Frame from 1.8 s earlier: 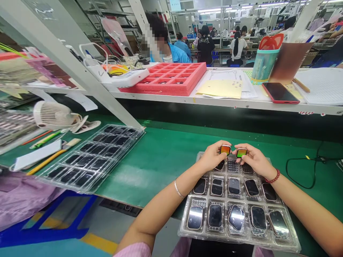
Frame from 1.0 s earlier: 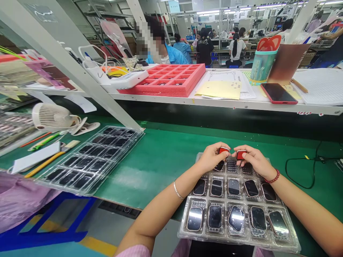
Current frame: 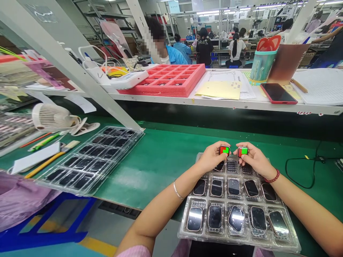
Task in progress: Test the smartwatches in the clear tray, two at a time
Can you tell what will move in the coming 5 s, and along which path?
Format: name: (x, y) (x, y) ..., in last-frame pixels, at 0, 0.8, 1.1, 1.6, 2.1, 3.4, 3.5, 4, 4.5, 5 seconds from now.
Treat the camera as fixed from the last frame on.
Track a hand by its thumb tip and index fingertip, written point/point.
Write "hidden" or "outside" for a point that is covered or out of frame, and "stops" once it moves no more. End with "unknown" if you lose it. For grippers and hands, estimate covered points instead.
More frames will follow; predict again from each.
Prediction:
square smartwatch body: (225, 151) (225, 152) (225, 154) (225, 149) (226, 149) (224, 149) (224, 148) (219, 140) (226, 150) (227, 152)
square smartwatch body: (243, 152) (244, 155) (246, 157) (242, 150) (242, 151) (240, 151) (240, 149) (248, 144) (242, 150) (243, 153)
left hand: (228, 156)/(230, 147) (229, 150)/(231, 149) (228, 149)/(230, 150) (226, 149)/(230, 142) (227, 156)/(231, 142) (228, 157)/(230, 142) (229, 157)/(229, 140) (212, 134)/(227, 142) (229, 161)/(232, 144) (228, 157)/(233, 146)
right hand: (239, 155)/(236, 147) (240, 155)/(238, 153) (242, 153)/(240, 155) (241, 153)/(237, 143) (241, 157)/(237, 145) (238, 158)/(235, 144) (239, 159)/(237, 141) (254, 139)/(239, 147) (239, 157)/(237, 145) (239, 158)/(236, 148)

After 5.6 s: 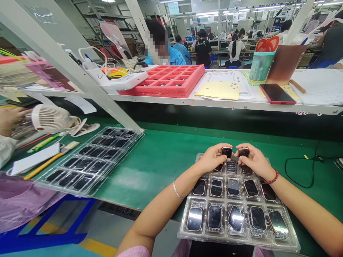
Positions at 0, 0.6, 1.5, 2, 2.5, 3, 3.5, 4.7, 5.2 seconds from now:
square smartwatch body: (227, 152) (226, 152) (226, 151) (225, 152) (226, 152) (225, 154) (250, 241) (227, 150) (227, 152)
left hand: (228, 158)/(233, 148) (228, 157)/(233, 148) (229, 156)/(232, 149) (229, 157)/(232, 148) (227, 157)/(232, 145) (227, 169)/(233, 150) outside (229, 158)/(233, 143) unknown
right hand: (239, 157)/(236, 149) (239, 157)/(236, 149) (240, 156)/(236, 149) (240, 156)/(235, 150) (240, 159)/(237, 151) (240, 159)/(238, 150) (251, 145)/(239, 141) (247, 155)/(240, 145) unknown

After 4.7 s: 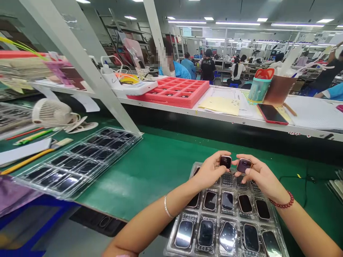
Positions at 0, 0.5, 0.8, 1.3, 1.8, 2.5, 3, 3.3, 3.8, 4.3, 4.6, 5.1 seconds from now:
square smartwatch body: (225, 162) (225, 164) (224, 165) (224, 167) (221, 164) (225, 163) (225, 166) (225, 166) (225, 165) (222, 164) (228, 175) (229, 178)
square smartwatch body: (244, 166) (242, 167) (241, 167) (240, 168) (236, 167) (234, 165) (234, 167) (234, 167) (233, 166) (235, 167) (244, 176) (244, 184)

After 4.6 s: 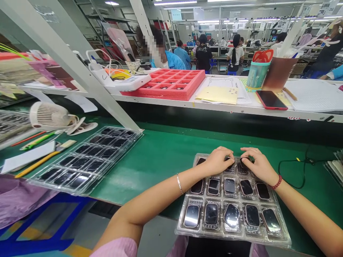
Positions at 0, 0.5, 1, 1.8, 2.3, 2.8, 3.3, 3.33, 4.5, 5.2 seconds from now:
square smartwatch body: (197, 186) (198, 187) (223, 158) (225, 153) (225, 156) (223, 155) (224, 155) (224, 155) (224, 160) (223, 159)
square smartwatch body: hidden (256, 168) (243, 152) (237, 157) (240, 160) (239, 159) (241, 160) stops
left hand: (234, 161)/(233, 163) (201, 182)/(199, 179) (228, 159)/(228, 156) (226, 154)/(229, 148) (227, 155)/(229, 151) (222, 162)/(228, 151) (224, 162)/(229, 152) (224, 163)/(229, 151) (226, 155)/(229, 154) (227, 159)/(229, 157)
right hand: (242, 159)/(241, 160) (260, 169)/(261, 168) (238, 155)/(236, 150) (239, 155)/(233, 148) (238, 159)/(233, 155) (236, 165)/(233, 153) (237, 165)/(234, 155) (237, 165)/(234, 155) (238, 157)/(233, 156) (237, 158)/(232, 156)

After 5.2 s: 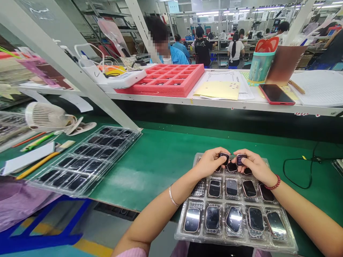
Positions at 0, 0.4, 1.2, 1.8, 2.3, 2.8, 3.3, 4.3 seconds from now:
left hand: (229, 159)/(230, 156) (228, 159)/(230, 157) (226, 162)/(230, 153) (226, 162)/(229, 149) stops
right hand: (239, 158)/(234, 155) (239, 159)/(234, 156) (240, 160)/(234, 152) (239, 163)/(234, 152) (239, 166)/(233, 153) (239, 162)/(233, 152) stops

